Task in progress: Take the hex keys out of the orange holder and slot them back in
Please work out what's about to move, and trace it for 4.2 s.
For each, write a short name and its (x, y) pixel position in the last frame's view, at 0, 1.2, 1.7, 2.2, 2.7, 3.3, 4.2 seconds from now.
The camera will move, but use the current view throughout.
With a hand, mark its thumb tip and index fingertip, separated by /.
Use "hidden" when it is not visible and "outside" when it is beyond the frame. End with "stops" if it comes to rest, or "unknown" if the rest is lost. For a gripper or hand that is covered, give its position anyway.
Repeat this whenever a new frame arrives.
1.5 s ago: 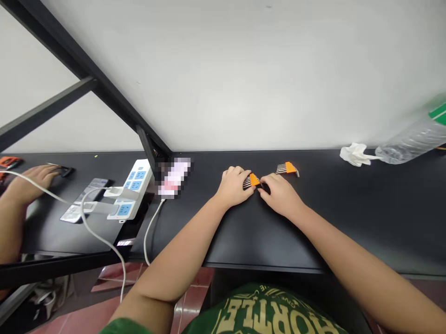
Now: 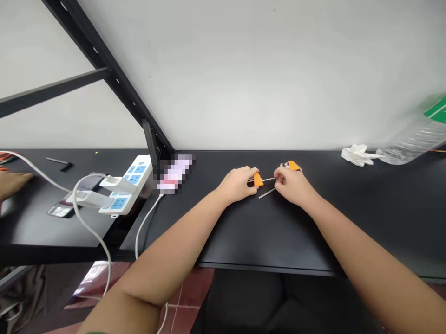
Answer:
silver hex key: (268, 179) (265, 191) stops
silver hex key: hidden (267, 178) (264, 191) hidden hidden hidden hidden
left hand: (256, 187)/(259, 174) (257, 187)/(262, 173) (256, 185)/(261, 170) (260, 189)/(266, 175) (253, 180)/(256, 165) (259, 188)/(265, 174) (256, 183)/(259, 168)
right hand: (280, 184)/(277, 181) (276, 184)/(272, 180) (273, 195)/(271, 194) (271, 181)/(268, 181) (269, 195)/(268, 190) (271, 182)/(267, 180) (273, 187)/(272, 192)

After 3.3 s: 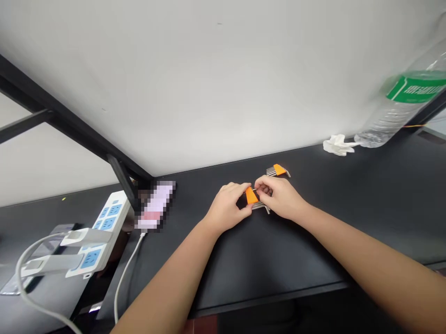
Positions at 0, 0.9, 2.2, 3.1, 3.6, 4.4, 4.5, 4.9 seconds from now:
left hand: (251, 204)/(254, 187) (246, 198)/(247, 181) (246, 198)/(246, 181) (254, 207)/(258, 190) (253, 207)/(258, 192) (253, 205)/(257, 188) stops
right hand: (262, 195)/(257, 194) (265, 199)/(265, 204) (274, 197)/(271, 196) (261, 196)/(261, 200) (261, 196)/(257, 199) stops

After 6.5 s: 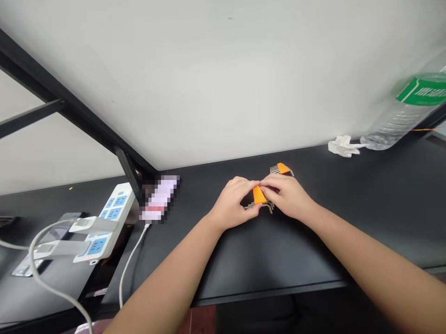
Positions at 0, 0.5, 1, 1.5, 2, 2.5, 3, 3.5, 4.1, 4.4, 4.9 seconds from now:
orange hex key holder: (259, 196) (250, 189) (249, 187) (251, 185) (248, 182) (252, 190) (245, 185) stops
large silver hex key: (260, 207) (260, 207) (260, 207) (260, 215) (264, 183) (258, 186) (252, 189) stops
silver hex key: hidden (261, 204) (261, 204) (261, 204) (261, 204) (260, 207) (259, 211) (258, 214) (259, 207) (262, 204) (262, 204)
left hand: (259, 203)/(263, 184) (251, 196)/(253, 180) (250, 195)/(251, 177) (249, 193)/(251, 176) (247, 190)/(249, 171) (253, 197)/(256, 181) (244, 191)/(247, 176) stops
right hand: (264, 188)/(260, 192) (279, 193)/(281, 198) (271, 204)/(269, 202) (273, 211)/(272, 215) (278, 183)/(275, 186) (257, 194)/(260, 192) (272, 205)/(272, 210) (274, 209)/(272, 212) (269, 204)/(270, 209) (269, 199)/(271, 205) (272, 196)/(272, 202)

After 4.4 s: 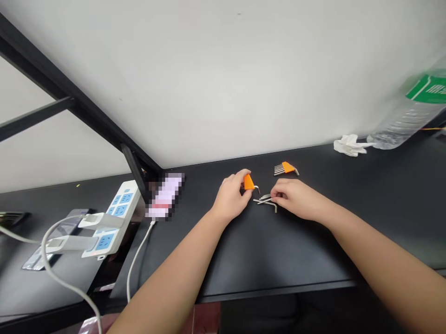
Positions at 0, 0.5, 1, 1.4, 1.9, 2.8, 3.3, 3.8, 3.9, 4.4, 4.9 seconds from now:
orange hex key holder: (249, 182) (250, 182) (249, 184) (252, 186) (252, 185) (260, 189) (247, 180) (253, 182) (254, 185) (256, 187) (251, 181)
silver hex key: (266, 203) (266, 203) (264, 206) (265, 190) (267, 186) hidden hidden hidden hidden hidden hidden
silver hex key: hidden hidden hidden hidden hidden hidden (264, 193) (267, 183) (268, 184) hidden hidden
left hand: (249, 189)/(251, 174) (251, 189)/(252, 174) (249, 189)/(252, 174) (252, 191)/(255, 176) (253, 192)/(256, 176) (258, 194)/(262, 181) (248, 186)/(250, 168) (252, 190)/(256, 173) (255, 192)/(259, 176) (256, 192)/(260, 179) (252, 190)/(255, 175)
right hand: (274, 197)/(275, 203) (276, 194)/(277, 200) (277, 206)/(277, 210) (278, 196)/(277, 198) (276, 188)/(278, 191) (266, 183)/(273, 191) (279, 195)/(279, 198) (277, 189)/(277, 191) (275, 187)/(276, 191) (268, 191)/(270, 195) (280, 193)/(279, 195)

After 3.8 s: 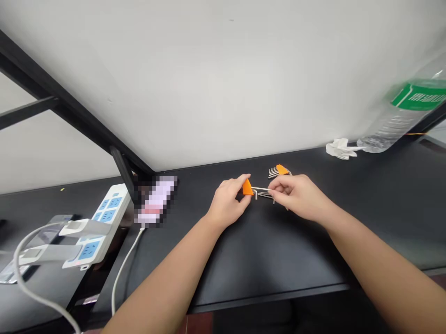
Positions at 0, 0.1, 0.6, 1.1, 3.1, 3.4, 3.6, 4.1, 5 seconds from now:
crumpled white tissue: (341, 148) (341, 148) (341, 148) (341, 148) (341, 148) (341, 148) (340, 146) (362, 152) (376, 153)
right hand: (271, 194)/(271, 196) (269, 193)/(270, 196) (262, 196)/(265, 200) (275, 197)/(274, 200) unknown

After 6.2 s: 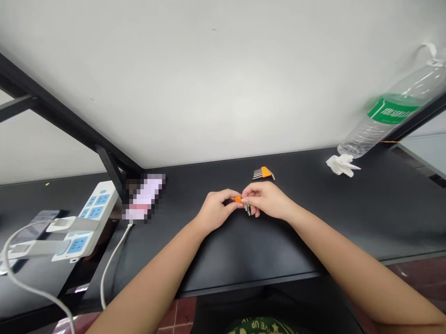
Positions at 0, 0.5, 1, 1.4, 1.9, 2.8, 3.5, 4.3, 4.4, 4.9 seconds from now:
large silver hex key: hidden hidden hidden (242, 200) (246, 202) (250, 211) (248, 209) stops
left hand: (242, 203)/(242, 201) (241, 208)/(247, 191) (237, 203)/(242, 184) (231, 202)/(238, 187) (235, 204)/(241, 188) (239, 209)/(246, 193) (239, 211)/(248, 205) (239, 208)/(244, 196) (239, 206)/(244, 195) (242, 205)/(247, 192)
right hand: (243, 200)/(244, 202) (240, 194)/(246, 197) (239, 197)/(243, 203) (254, 192)/(252, 193) (257, 193)/(258, 197) (258, 202)/(259, 205) (249, 204)/(251, 203) (260, 196)/(260, 195) (261, 197)/(260, 196) (250, 197)/(251, 200)

